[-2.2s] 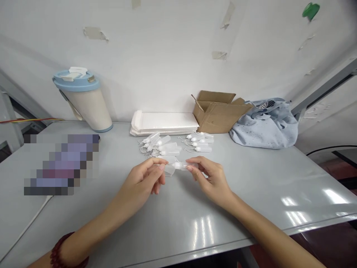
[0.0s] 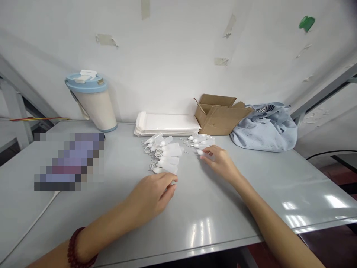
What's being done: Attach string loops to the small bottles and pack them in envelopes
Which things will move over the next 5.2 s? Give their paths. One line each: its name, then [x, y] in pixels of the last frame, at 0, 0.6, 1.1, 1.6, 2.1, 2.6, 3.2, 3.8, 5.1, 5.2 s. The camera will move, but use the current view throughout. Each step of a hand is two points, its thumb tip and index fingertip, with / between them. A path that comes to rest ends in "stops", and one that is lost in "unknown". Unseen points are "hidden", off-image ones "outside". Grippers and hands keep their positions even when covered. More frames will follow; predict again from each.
small translucent bottle with white cap: [205, 153] [190, 167] [193, 170] [190, 174] [190, 172] [190, 174] [188, 176] [189, 180] [188, 179] [187, 173]
left hand: [174, 185]/[178, 185] [171, 167]/[172, 163] [171, 168]/[172, 170] [174, 168]/[177, 174] [174, 167]/[175, 177] [175, 169]/[170, 184] [175, 173]/[172, 187] [178, 179]/[178, 189] [177, 177]/[177, 188] [175, 173]/[174, 182]
right hand: [202, 155]/[202, 154] [189, 164]/[186, 167] [191, 162]/[187, 167] [188, 165]/[184, 170] [189, 164]/[186, 166] [188, 166]/[184, 168] [186, 169]/[182, 169] [185, 170]/[182, 172] [188, 169]/[184, 171] [191, 164]/[184, 161]

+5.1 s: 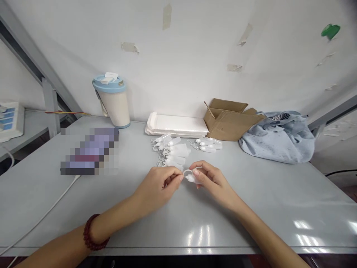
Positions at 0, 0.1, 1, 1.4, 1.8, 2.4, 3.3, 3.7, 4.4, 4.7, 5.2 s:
small translucent bottle with white cap: [194, 179] [193, 173] [192, 167] [189, 172] [159, 128] [164, 137] stops
small translucent bottle with white cap: [209, 150] [209, 150] [209, 150] [209, 150] [209, 150] [208, 151] [199, 155] [192, 163] stops
left hand: [183, 176]/[182, 187] [181, 172]/[180, 180] [177, 161]/[180, 168] [177, 170]/[176, 177] [150, 137]/[150, 139] [156, 144]/[159, 139] [172, 159]/[175, 155] [173, 156]/[175, 162] [174, 157]/[173, 168] [177, 161]/[178, 170] [177, 164]/[180, 170]
right hand: [194, 169]/[189, 171] [197, 165]/[190, 162] [197, 164]/[190, 166] [193, 172]/[187, 171] [207, 154]/[206, 146] [209, 155]/[205, 150] [205, 156]/[201, 157] [198, 164]/[196, 164] stops

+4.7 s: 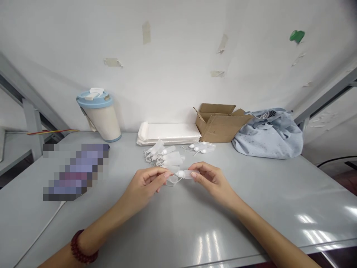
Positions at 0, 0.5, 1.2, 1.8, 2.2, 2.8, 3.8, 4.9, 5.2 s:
small translucent bottle with white cap: [185, 174] [186, 174] [186, 180] [184, 185] [184, 183] [187, 182] [189, 182] [185, 181] [164, 149]
left hand: [169, 172]/[172, 182] [170, 175]/[174, 182] [170, 182]/[172, 193] [171, 187]/[169, 202] [172, 185]/[174, 196] [172, 185]/[177, 189] [171, 177]/[172, 200] [170, 180]/[167, 192] [152, 155]/[154, 160]
right hand: [192, 173]/[188, 173] [192, 172]/[189, 173] [188, 181]/[187, 180] [186, 184]/[188, 187] [188, 184]/[186, 184] [188, 184]/[187, 180] [192, 187]/[189, 181] [188, 185]/[185, 179] [208, 154]/[207, 150]

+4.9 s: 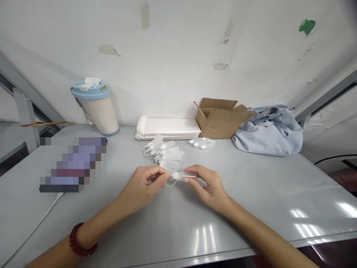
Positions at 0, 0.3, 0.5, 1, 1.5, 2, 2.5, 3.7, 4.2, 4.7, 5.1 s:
small translucent bottle with white cap: [184, 176] [163, 143] stops
small translucent bottle with white cap: [208, 146] [208, 146] [208, 146] [207, 149] [202, 155] [192, 176] [194, 177] [187, 179] [187, 183] stops
left hand: [169, 174]/[166, 186] [151, 149]/[153, 154] [151, 151]/[150, 144] [154, 160]/[154, 148] [159, 165]/[161, 155] [171, 182]/[177, 176] [174, 179]/[172, 191] [174, 175]/[168, 190] [176, 181]/[171, 194] [172, 171]/[175, 184] [175, 181]/[171, 193]
right hand: [187, 179]/[184, 173] [207, 149]/[207, 146] [210, 151]/[207, 143] [210, 153]/[204, 147] [202, 154]/[197, 154] [191, 171]/[186, 173] [191, 174]/[187, 176] [183, 180]/[179, 178] [183, 184]/[180, 179] [185, 182]/[180, 176] [183, 185]/[179, 177]

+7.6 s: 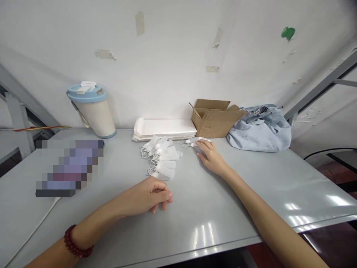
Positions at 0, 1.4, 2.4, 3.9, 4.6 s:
small translucent bottle with white cap: [197, 144] [187, 170] [186, 175] [185, 177] [188, 174]
left hand: [173, 194]/[169, 206] [172, 177]/[168, 187] [171, 174]/[170, 186] [170, 179]/[169, 190] [171, 181]/[174, 180]
right hand: [199, 153]/[194, 144] [184, 175]/[182, 170] [182, 180]/[180, 174] [181, 182]/[178, 179] [183, 177]/[180, 176]

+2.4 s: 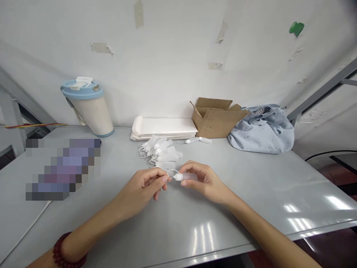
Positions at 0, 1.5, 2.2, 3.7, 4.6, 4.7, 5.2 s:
small translucent bottle with white cap: [186, 177] [185, 180] [187, 176] [172, 160] [170, 157] stops
small translucent bottle with white cap: [205, 140] [205, 140] [205, 140] [205, 140] [205, 140] [207, 142] [208, 148]
left hand: [170, 176]/[169, 188] [169, 181]/[168, 192] [170, 183]/[173, 182] [159, 168]/[160, 174] [153, 156]/[151, 168] [154, 156]/[152, 169] [159, 163]/[156, 178]
right hand: [181, 183]/[179, 176] [180, 184]/[177, 181] [183, 180]/[179, 178] [192, 161]/[190, 159] [201, 150]/[201, 144] [202, 150]/[202, 146] [210, 150]/[208, 152]

